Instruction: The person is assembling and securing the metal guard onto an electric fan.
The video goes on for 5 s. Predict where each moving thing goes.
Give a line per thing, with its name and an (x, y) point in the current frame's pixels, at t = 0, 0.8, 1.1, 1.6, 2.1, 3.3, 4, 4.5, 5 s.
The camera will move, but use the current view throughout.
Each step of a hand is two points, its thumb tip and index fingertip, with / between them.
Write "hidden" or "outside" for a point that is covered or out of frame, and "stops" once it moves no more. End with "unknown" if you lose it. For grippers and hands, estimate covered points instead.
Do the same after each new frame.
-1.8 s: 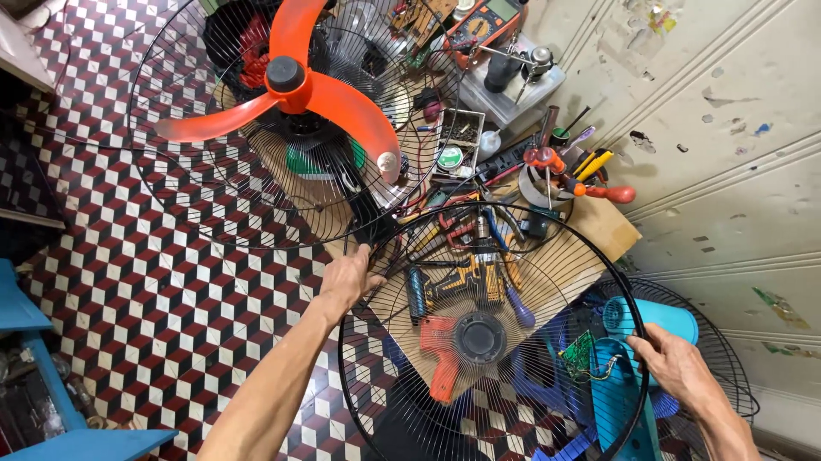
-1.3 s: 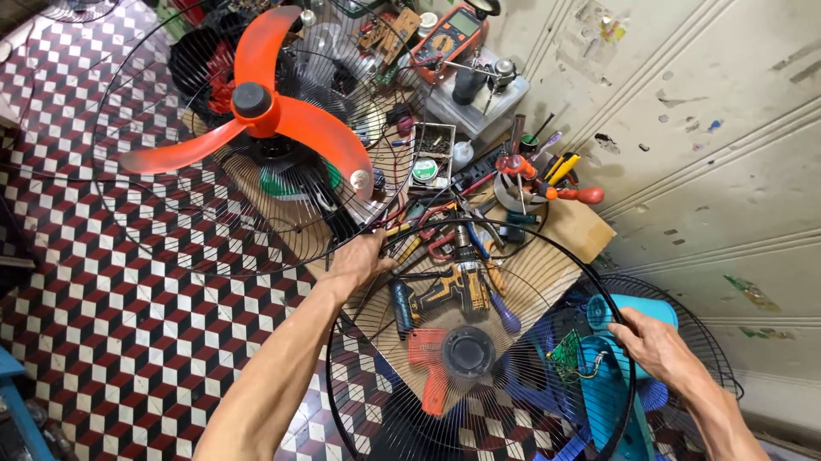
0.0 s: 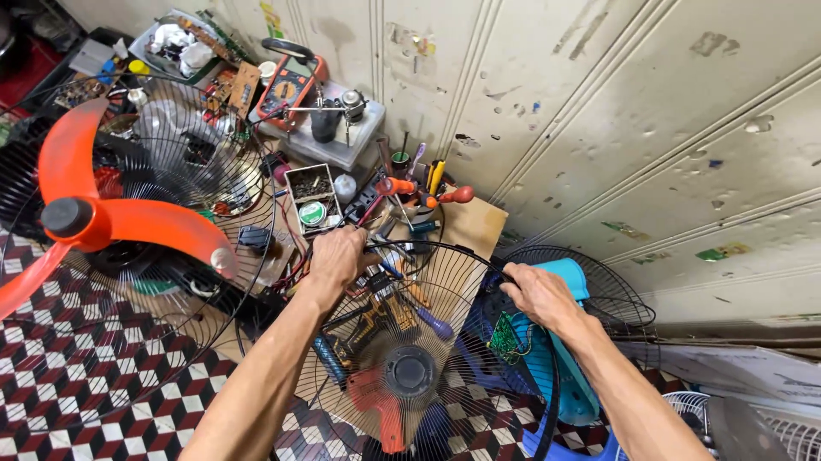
black wire front fan guard: (409, 371) (411, 366) (414, 363) (418, 360) (409, 362) (408, 379) (425, 376) (424, 377) (428, 371)
left hand: (379, 258)/(362, 242) (444, 260)/(441, 239) (442, 261)/(441, 239) (407, 250)/(401, 246) (399, 259)/(405, 235) (500, 352)/(496, 297) outside/(519, 372) outside/(519, 373) outside/(274, 455)
right hand: (504, 288)/(510, 277) (453, 259)/(465, 248) (464, 251)/(464, 244) (466, 259)/(481, 244) (533, 317)/(536, 308) (544, 404)/(544, 415) (554, 423)/(553, 403) (552, 423)/(560, 417) (561, 409)/(561, 410)

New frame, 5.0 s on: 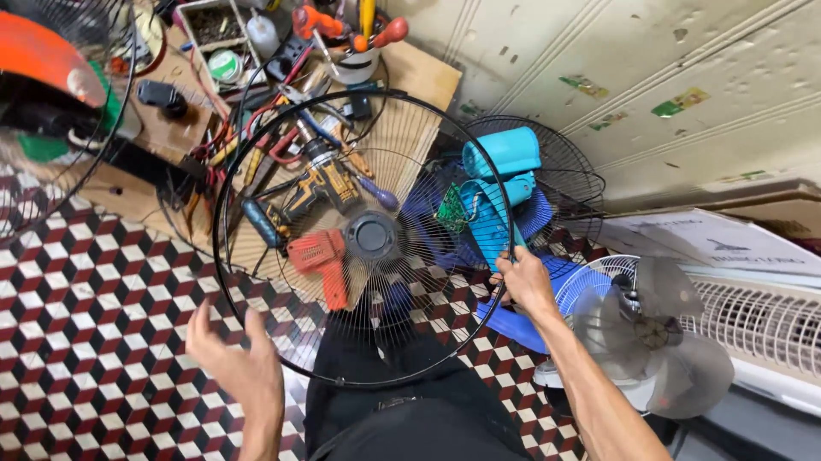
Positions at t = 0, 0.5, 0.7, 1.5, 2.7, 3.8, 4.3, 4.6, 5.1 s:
black wire front fan guard: (371, 236) (369, 248) (389, 283) (387, 252) (340, 217) (333, 225) stops
left hand: (254, 312)/(202, 306) (393, 379)/(386, 354) (399, 428)/(391, 395) (331, 417)/(330, 384) (290, 334)/(288, 324) (235, 325)/(231, 326) (247, 324)/(236, 338) (248, 322)/(235, 338) (234, 320)/(227, 332)
right hand: (498, 259)/(500, 261) (503, 287)/(501, 278) (522, 345)/(527, 330) (485, 410)/(503, 347) (449, 283)/(464, 260) (285, 318)/(274, 281) (264, 312)/(253, 268) (261, 314)/(249, 270) (433, 159)/(454, 135)

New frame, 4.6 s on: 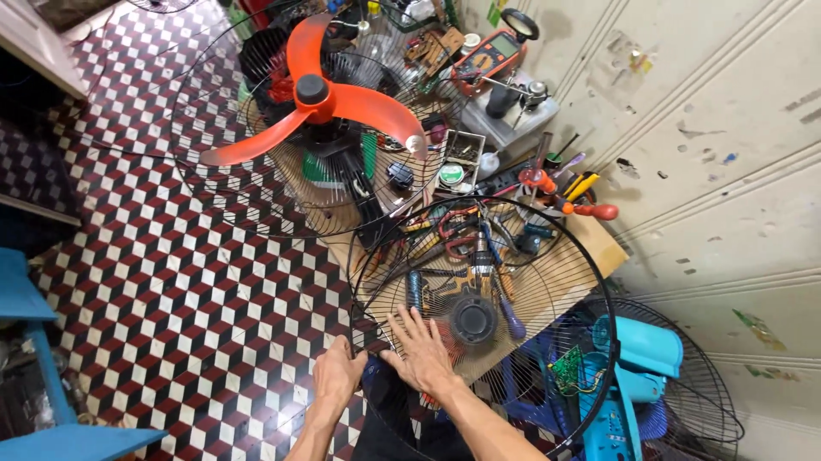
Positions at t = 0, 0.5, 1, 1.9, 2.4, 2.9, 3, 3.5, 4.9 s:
black wire front fan guard: (473, 320) (469, 317) (498, 321) (559, 350) (466, 400) (247, 458) (263, 395) (282, 195) (324, 69)
left hand: (365, 352)/(348, 359) (359, 345)/(345, 350) (364, 370)/(364, 346) (324, 444)/(354, 373) (252, 458)/(303, 394) outside/(124, 450) outside/(106, 437) (47, 328)/(105, 312) (179, 172)/(193, 176)
right hand: (381, 354)/(390, 313) (590, 318)/(619, 310) (668, 355)/(657, 357) (730, 403)/(712, 376) unknown

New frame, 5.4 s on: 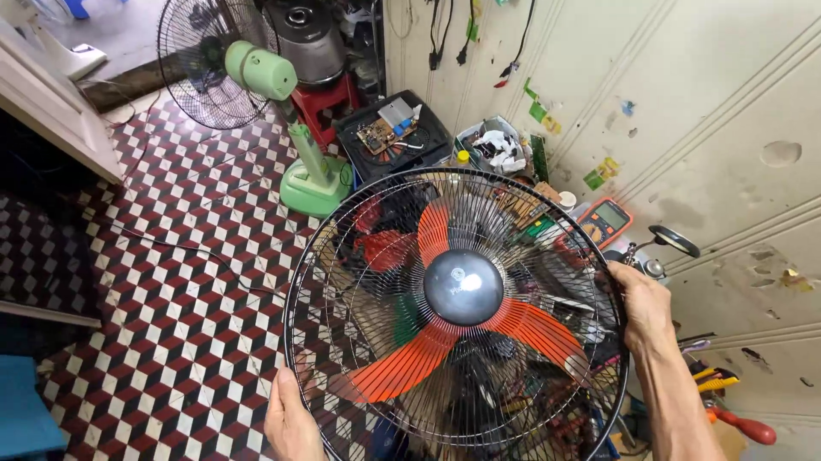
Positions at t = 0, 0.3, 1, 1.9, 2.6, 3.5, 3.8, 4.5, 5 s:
black wire front fan guard: (463, 287) (466, 288) (458, 289) (439, 297) (437, 307) (447, 320) (445, 316) (462, 300) (474, 304)
left hand: (283, 371)/(290, 362) (283, 367)/(291, 356) (279, 368)/(293, 355) (276, 375)/(296, 358) (276, 381)/(297, 368) (279, 388)/(292, 380) (272, 392)/(282, 392) (273, 328)/(286, 325) (307, 265)/(325, 271)
right hand: (613, 269)/(605, 266) (615, 270)/(607, 268) (609, 273)/(603, 270) (593, 279)/(587, 278) (595, 283)/(589, 281) (605, 284)/(600, 283) (599, 274)/(591, 275) (600, 268)/(590, 270) (614, 259)/(600, 268)

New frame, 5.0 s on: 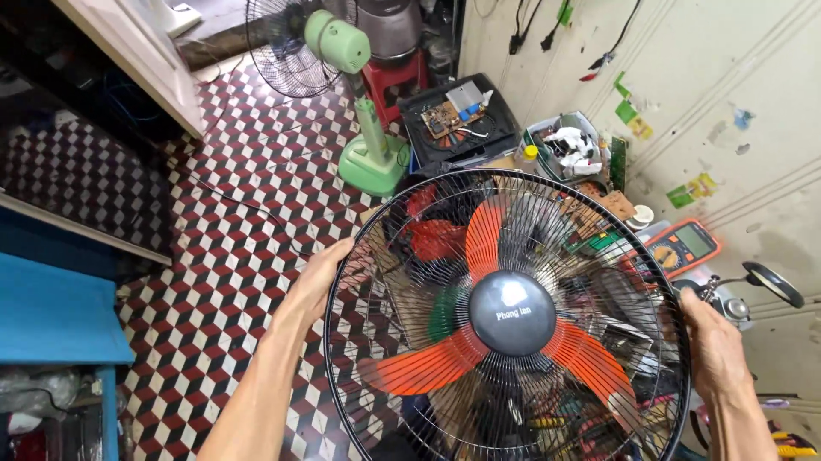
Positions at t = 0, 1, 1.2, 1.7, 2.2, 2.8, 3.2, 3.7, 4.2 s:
black wire front fan guard: (512, 314) (496, 328) (492, 334) (488, 332) (492, 332) (494, 334) (497, 319) (483, 305) (481, 302)
left hand: (350, 245)/(366, 253) (391, 173)/(395, 182) (451, 165)/(445, 181) (459, 169)/(446, 184) (450, 170)/(446, 179) (449, 169)/(445, 176) (446, 168)/(446, 174) (443, 161)/(439, 168) (445, 160)/(442, 167)
right hand: (685, 295)/(665, 301) (664, 265)/(639, 262) (656, 261)/(633, 267) (605, 209)/(590, 225) (613, 211)/(609, 222) (614, 212)/(613, 218) (627, 221)/(631, 217) outside (641, 460)/outside

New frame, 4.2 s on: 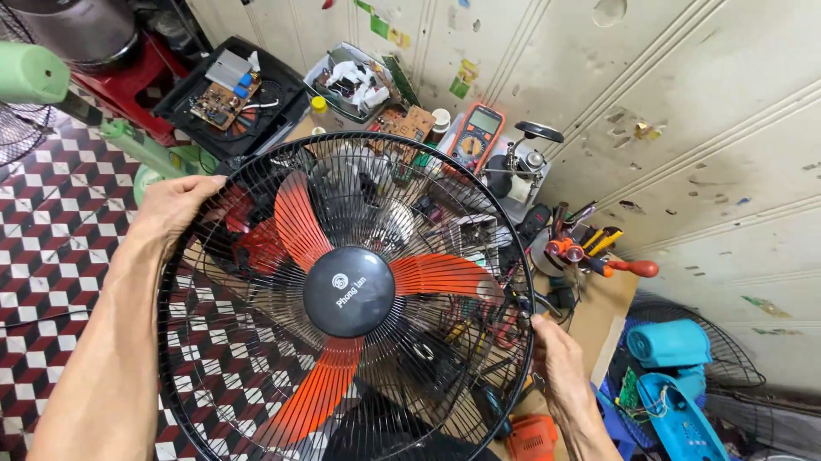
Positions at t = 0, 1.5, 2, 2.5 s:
black wire front fan guard: (349, 292) (334, 286) (380, 281) (373, 287)
left hand: (221, 180)/(228, 187) (220, 171)/(216, 180) (241, 166)/(241, 186) (245, 182)/(248, 178)
right hand: (539, 322)/(526, 334) (518, 380)/(510, 376) unknown

